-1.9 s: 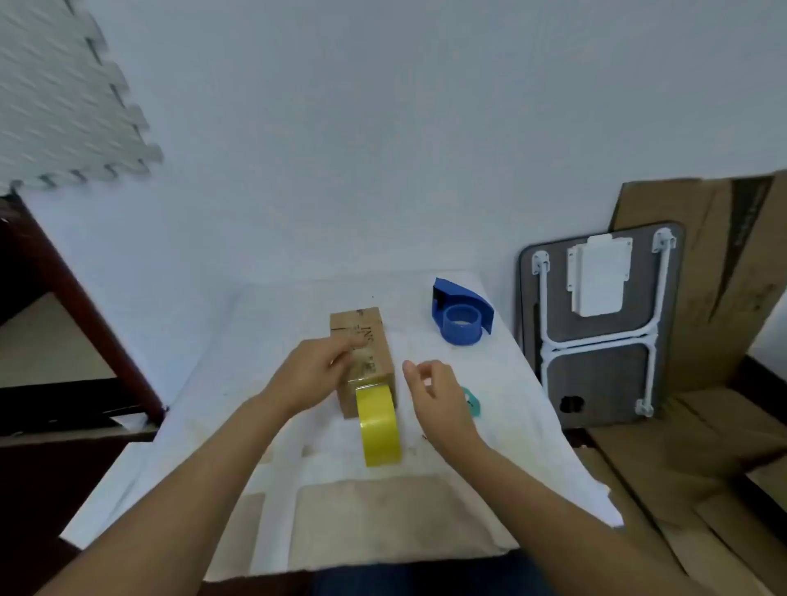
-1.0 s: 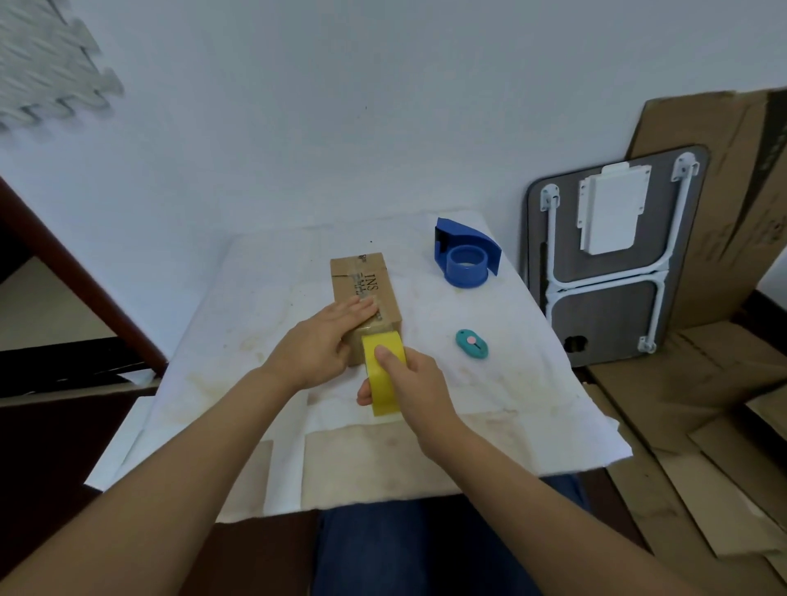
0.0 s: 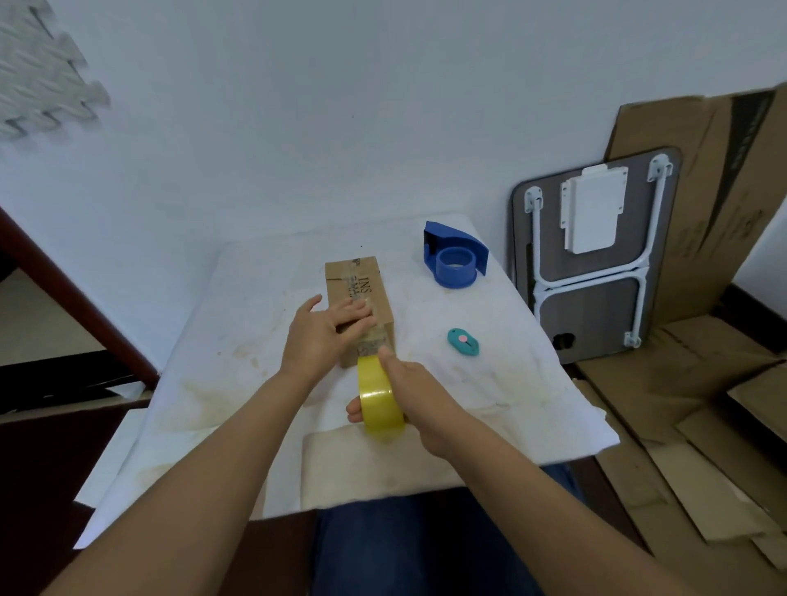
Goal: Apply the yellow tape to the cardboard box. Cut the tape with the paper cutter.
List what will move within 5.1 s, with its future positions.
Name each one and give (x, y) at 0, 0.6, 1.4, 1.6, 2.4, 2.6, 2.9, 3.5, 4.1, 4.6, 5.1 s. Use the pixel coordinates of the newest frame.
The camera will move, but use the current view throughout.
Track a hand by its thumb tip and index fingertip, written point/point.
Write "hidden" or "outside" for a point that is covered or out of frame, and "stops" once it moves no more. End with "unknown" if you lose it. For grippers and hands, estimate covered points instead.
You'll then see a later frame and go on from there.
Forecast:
teal paper cutter: (464, 342) (464, 342) (460, 337) (453, 337) (430, 343) (432, 334) (426, 336) (421, 334) (372, 299) (368, 302) (367, 303)
left hand: (370, 321)/(370, 309) (377, 326)/(369, 312) (375, 332)/(371, 308) (376, 330)/(373, 304) (374, 326)/(379, 307) (369, 312)/(378, 297) (372, 299)/(381, 287) (411, 324)/(424, 303) (367, 331)/(386, 362) (381, 353)/(391, 372) (379, 354)/(386, 379)
right hand: (381, 347)/(364, 371) (389, 339)/(365, 371) (458, 335)/(465, 331) (448, 337)/(455, 328) (432, 334)/(414, 338) (431, 328)/(415, 324) (425, 338)/(420, 325) (422, 329)/(403, 334) (371, 297)/(363, 297) (366, 301)/(359, 296) (366, 301)/(362, 291)

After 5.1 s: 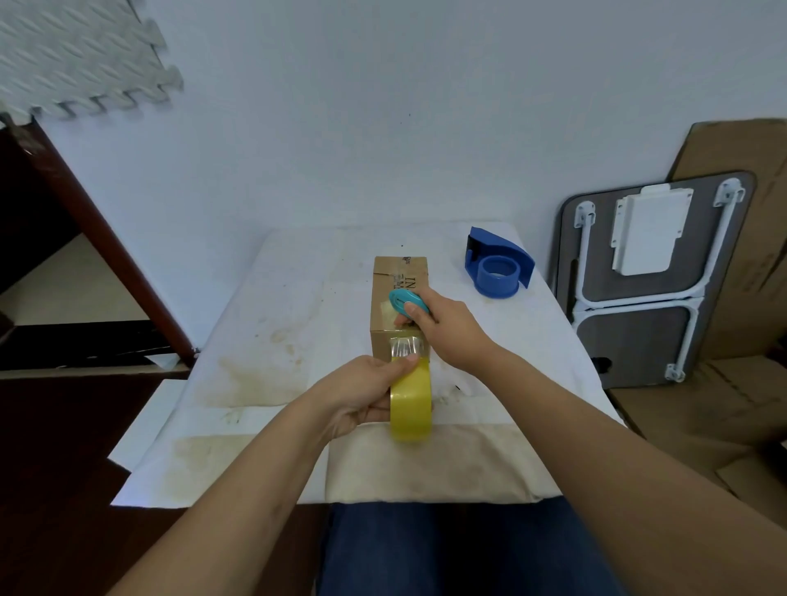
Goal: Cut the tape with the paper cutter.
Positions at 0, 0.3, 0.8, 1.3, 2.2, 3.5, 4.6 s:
yellow tape roll: (411, 401) (405, 405) (403, 419) (405, 411) (400, 409) stops
teal paper cutter: (409, 304) (408, 304) (409, 302) (414, 295) (425, 295) (405, 346) (413, 346)
left hand: (417, 356)/(420, 382) (419, 356)/(419, 382) (420, 367)/(416, 389) (416, 366)/(419, 363) (412, 363)/(420, 366) (411, 368)/(418, 367) (406, 369)/(415, 370)
right hand: (408, 301)/(404, 291) (407, 304)/(401, 296) (407, 299)/(403, 293) (415, 290)/(409, 292) (418, 288)/(412, 288) (400, 346)/(405, 337) (416, 345)/(421, 346)

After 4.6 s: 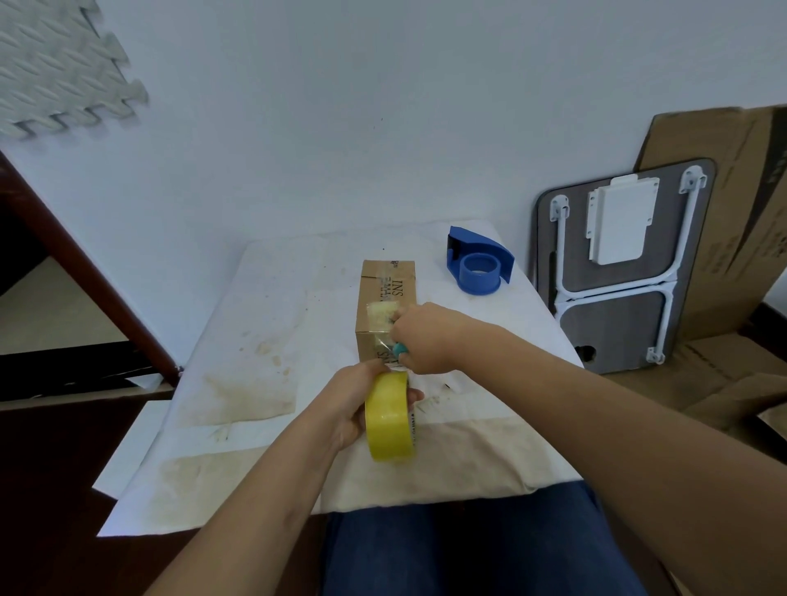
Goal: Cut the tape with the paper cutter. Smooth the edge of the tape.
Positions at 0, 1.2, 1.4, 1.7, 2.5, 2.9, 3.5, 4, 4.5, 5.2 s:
yellow tape roll: (390, 417) (459, 345) stops
teal paper cutter: (400, 349) (531, 340) (541, 346) (540, 345) (468, 364) (425, 396) (429, 371) (432, 368) (433, 366) (448, 368)
left hand: (394, 373)/(404, 372) (483, 360)/(494, 355) (488, 362)/(501, 359) (491, 361)/(509, 347) (370, 307)/(393, 294) (375, 330)/(394, 309) (375, 324)/(398, 309) (390, 324)/(398, 317) (401, 332)/(388, 320) (405, 344)/(392, 318)
right hand: (402, 347)/(408, 348) (532, 338)/(523, 333) (542, 347)/(534, 336) (542, 349)/(533, 334) (452, 333)/(442, 344) (408, 376)/(404, 374) (400, 361)/(402, 361) (402, 363)/(405, 364) (403, 365)/(404, 362) (424, 366)/(413, 364)

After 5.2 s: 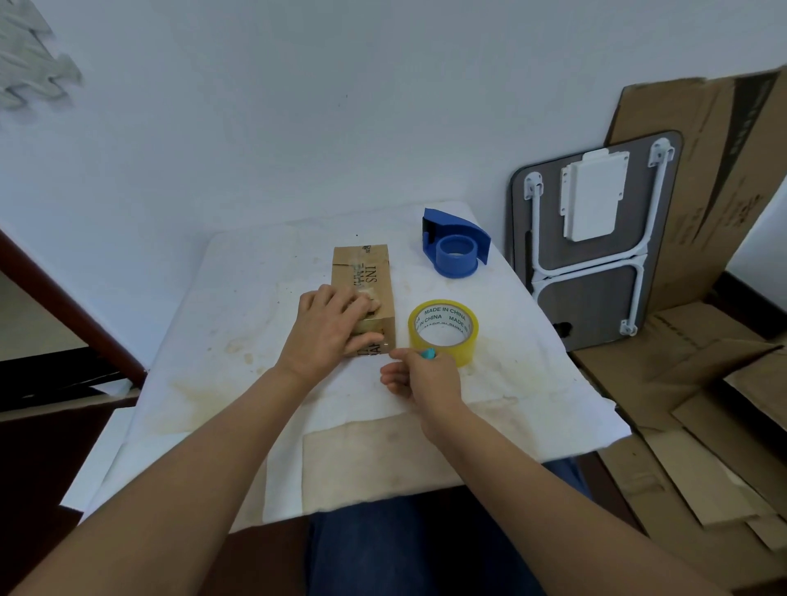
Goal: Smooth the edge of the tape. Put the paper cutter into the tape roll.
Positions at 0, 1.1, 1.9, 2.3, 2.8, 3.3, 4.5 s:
yellow tape roll: (443, 333) (443, 333) (442, 334) (442, 333) (438, 349) (444, 358) (445, 352)
teal paper cutter: (428, 355) (432, 291) (492, 316) (502, 320) (515, 337) (501, 350) (491, 343)
left hand: (382, 333)/(367, 306) (368, 351)/(371, 303) (390, 333)/(408, 318) (444, 345)/(453, 329) (425, 317)/(448, 307) (460, 359)/(457, 324) (434, 315)/(430, 326)
right hand: (403, 355)/(392, 353) (403, 283)/(409, 287) (484, 319)/(456, 317) (494, 324)/(465, 319) (480, 320)/(458, 324) (473, 330)/(452, 326) (458, 332)/(447, 333)

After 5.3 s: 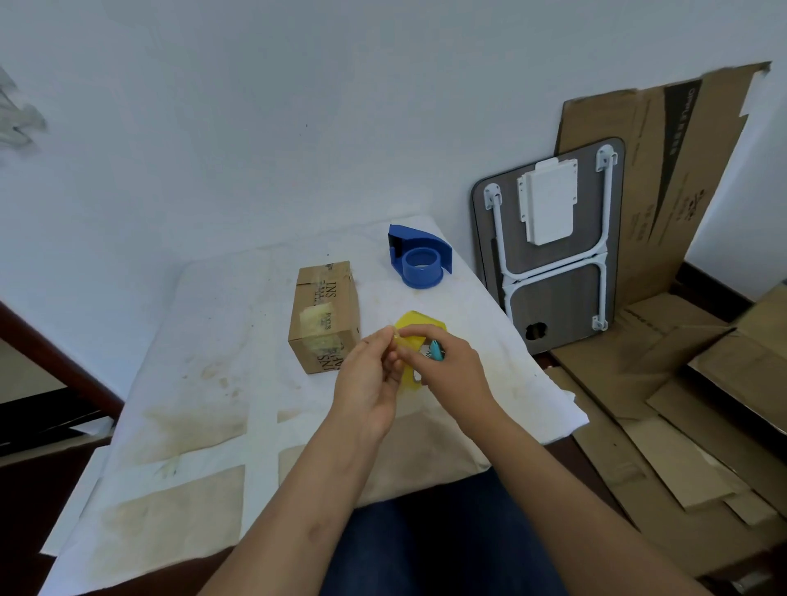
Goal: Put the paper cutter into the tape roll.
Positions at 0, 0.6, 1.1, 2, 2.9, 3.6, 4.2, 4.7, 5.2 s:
yellow tape roll: (416, 349) (414, 360) (421, 360) (422, 358) (421, 358) (417, 359) (417, 367) (450, 322) (444, 334)
teal paper cutter: (437, 350) (452, 342) (456, 326) (453, 314) (445, 325) (450, 341) (446, 346) (457, 329) (455, 306)
left hand: (393, 329)/(397, 332) (405, 328)/(408, 329) (407, 322)/(409, 326) (404, 326)/(407, 315) (404, 321)/(406, 320) (410, 323)/(407, 325) (404, 340)/(403, 329) (382, 335)/(398, 322) (343, 335)/(362, 325)
right hand: (398, 345)/(395, 332) (422, 328)/(412, 324) (425, 319)/(419, 309) (429, 309)/(423, 310) (418, 318)/(416, 318) (413, 336)/(422, 354) (411, 337)/(419, 359) (434, 325)/(448, 326) (434, 305)/(443, 302)

